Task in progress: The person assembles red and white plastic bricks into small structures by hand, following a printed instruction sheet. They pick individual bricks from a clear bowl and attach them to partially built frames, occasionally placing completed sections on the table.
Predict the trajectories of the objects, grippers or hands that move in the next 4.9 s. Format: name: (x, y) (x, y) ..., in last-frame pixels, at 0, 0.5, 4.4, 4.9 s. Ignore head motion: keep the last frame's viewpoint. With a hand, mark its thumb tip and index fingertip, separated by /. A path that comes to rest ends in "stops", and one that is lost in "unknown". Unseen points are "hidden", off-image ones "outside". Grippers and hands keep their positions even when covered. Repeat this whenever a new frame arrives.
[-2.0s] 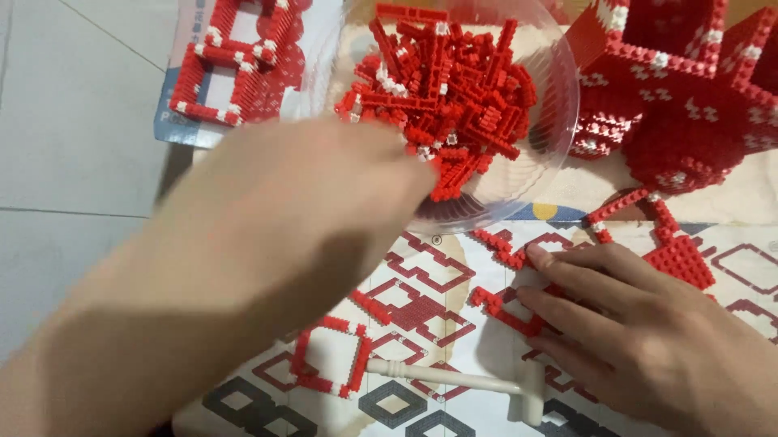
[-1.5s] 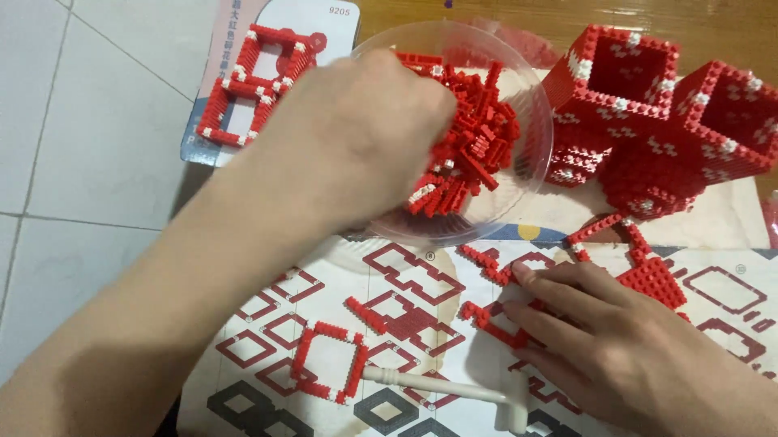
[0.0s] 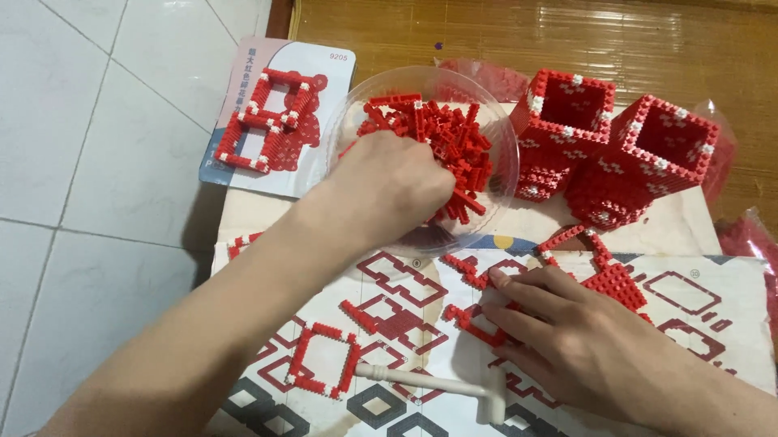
partially built red brick frame: (474, 297) (474, 297) (503, 339) (505, 296)
small white plastic hammer: (438, 384) (438, 384) (438, 384) (465, 345)
left hand: (435, 204)/(406, 201) (457, 319)/(471, 299) unknown
right hand: (491, 346)/(483, 309) (493, 353)/(478, 297) (507, 405)/(483, 274) (527, 330)/(482, 288)

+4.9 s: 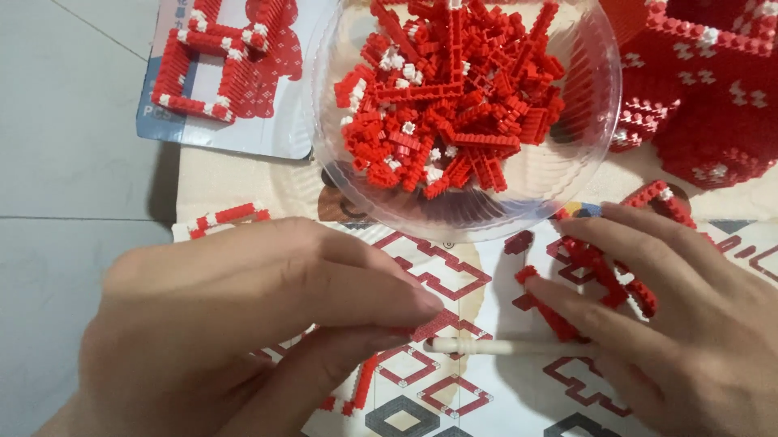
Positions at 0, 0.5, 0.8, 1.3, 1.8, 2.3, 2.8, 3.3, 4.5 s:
partially built red brick frame: (571, 285) (559, 242) (596, 312) (587, 347) (611, 352) (616, 371) (616, 359) outside (659, 190)
small white plastic hammer: (517, 348) (478, 343) hidden hidden hidden hidden hidden hidden (583, 425)
small red brick: hidden hidden (564, 354) (592, 347) (580, 337) (575, 332) (560, 312) hidden hidden
right hand: (597, 326)/(540, 275) (567, 304)/(564, 266) (619, 298)/(586, 262) (617, 291)/(563, 247) (592, 337)/(586, 285) (585, 354)/(585, 311) (562, 339)/(557, 295) (671, 253)/(724, 172) (651, 244)/(670, 214)

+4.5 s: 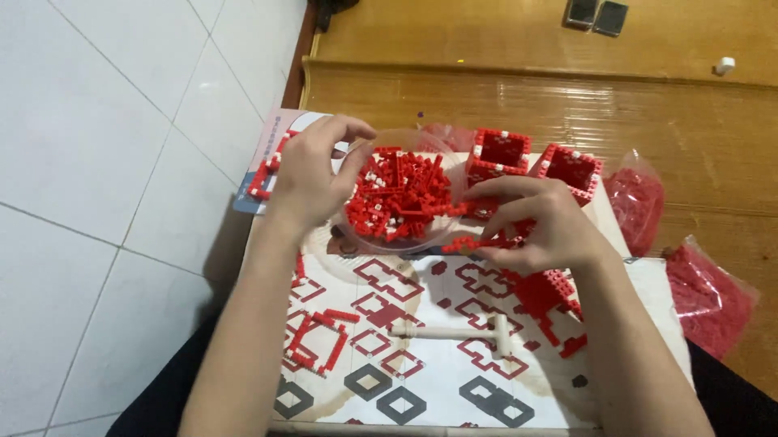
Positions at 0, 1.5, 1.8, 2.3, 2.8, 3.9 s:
partially built red brick frame: (474, 226) (483, 255) (460, 274) (457, 266) stops
left hand: (373, 146)/(371, 136) (419, 255)/(394, 133) (416, 248)/(393, 133) (458, 278)/(464, 257) (454, 281)/(460, 266) (442, 301)/(455, 278)
right hand: (473, 248)/(484, 238) (495, 278)/(464, 231) (470, 301)/(438, 261) (449, 283)/(433, 251) (445, 283)/(450, 266) (459, 275)/(434, 232)

